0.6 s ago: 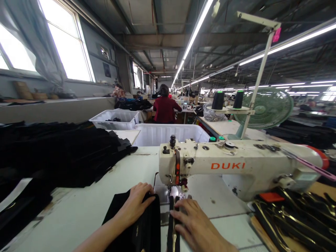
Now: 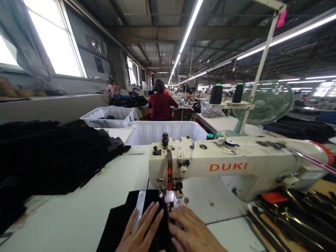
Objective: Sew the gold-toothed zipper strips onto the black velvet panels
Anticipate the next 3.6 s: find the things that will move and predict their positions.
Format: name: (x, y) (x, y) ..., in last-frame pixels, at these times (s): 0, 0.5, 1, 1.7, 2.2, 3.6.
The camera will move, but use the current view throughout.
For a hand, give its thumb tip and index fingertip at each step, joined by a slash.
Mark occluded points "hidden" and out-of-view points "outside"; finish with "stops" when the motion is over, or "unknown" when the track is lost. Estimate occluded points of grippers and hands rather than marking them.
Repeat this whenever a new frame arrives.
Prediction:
black velvet panel with white label and leather trim: (131, 224) (132, 219) (132, 218) (130, 214) (129, 214) outside
gold-toothed black zipper strip: (171, 231) (170, 227) (170, 224) (169, 220) (169, 220) outside
left hand: (159, 242)/(166, 214) (152, 233)/(167, 211) (151, 231)/(170, 210) (150, 229)/(167, 202) (151, 228)/(166, 202) outside
right hand: (169, 240)/(166, 227) (169, 239)/(165, 224) (170, 239)/(166, 226) (167, 211)/(163, 194) (171, 211)/(164, 201) outside

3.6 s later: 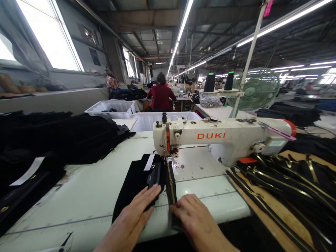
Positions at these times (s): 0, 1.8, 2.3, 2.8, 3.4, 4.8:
black velvet panel with white label and leather trim: (139, 188) hidden hidden hidden (147, 172) (140, 173)
gold-toothed black zipper strip: (171, 193) (170, 179) (169, 175) (164, 169) (158, 162) (168, 176)
right hand: (178, 208)/(170, 207) (169, 177)/(163, 170) (177, 173)/(165, 166) (188, 178)/(178, 172) (166, 171)/(168, 167) (178, 163)/(174, 160)

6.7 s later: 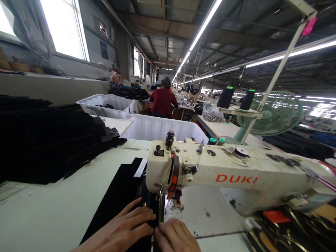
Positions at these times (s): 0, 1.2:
black velvet panel with white label and leather trim: (122, 203) (126, 184)
left hand: (129, 246)/(158, 232) (138, 221)/(159, 202)
right hand: (162, 229)/(157, 229) (167, 219)/(156, 208)

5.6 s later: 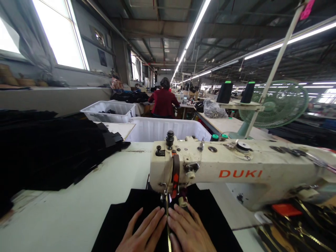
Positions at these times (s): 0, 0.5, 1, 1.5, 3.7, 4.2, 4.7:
black velvet panel with white label and leather trim: (209, 224) (207, 220) (208, 223) outside hidden (202, 210) (201, 203)
gold-toothed black zipper strip: (168, 231) (167, 228) (168, 234) outside hidden (166, 208) (167, 199)
plain black velvet panel: (126, 223) (127, 218) (124, 223) outside hidden (130, 204) (132, 192)
left hand: (156, 236)/(168, 218) (152, 236)/(168, 214) (153, 238)/(168, 211) outside unknown
right hand: (172, 229)/(165, 219) (169, 222)/(164, 211) (170, 219)/(161, 205) outside unknown

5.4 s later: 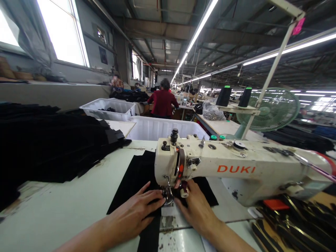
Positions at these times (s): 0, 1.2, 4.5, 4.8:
second gold-toothed black zipper strip: hidden hidden outside (182, 240)
left hand: (148, 212)/(171, 201) (155, 205)/(173, 194) unknown
right hand: (177, 196)/(173, 187) (169, 198)/(167, 197) outside (180, 251)/outside

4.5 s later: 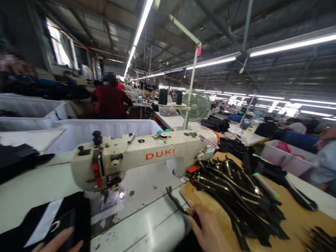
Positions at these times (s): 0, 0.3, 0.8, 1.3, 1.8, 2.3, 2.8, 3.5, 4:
second black velvet panel with white label and leather trim: hidden outside outside (59, 246) (46, 250) outside (47, 248) (48, 240) (50, 241)
second gold-toothed black zipper strip: (184, 210) (120, 230) (110, 228) (108, 229) (110, 234) (106, 238) (111, 233) (112, 227) (111, 226)
right hand: (191, 217)/(191, 221) (115, 239)/(129, 249) (118, 214)/(104, 213) (112, 225)/(102, 219) (112, 225)/(104, 221) outside (113, 225)/(104, 215) (111, 227)/(106, 215) (110, 226)/(105, 214)

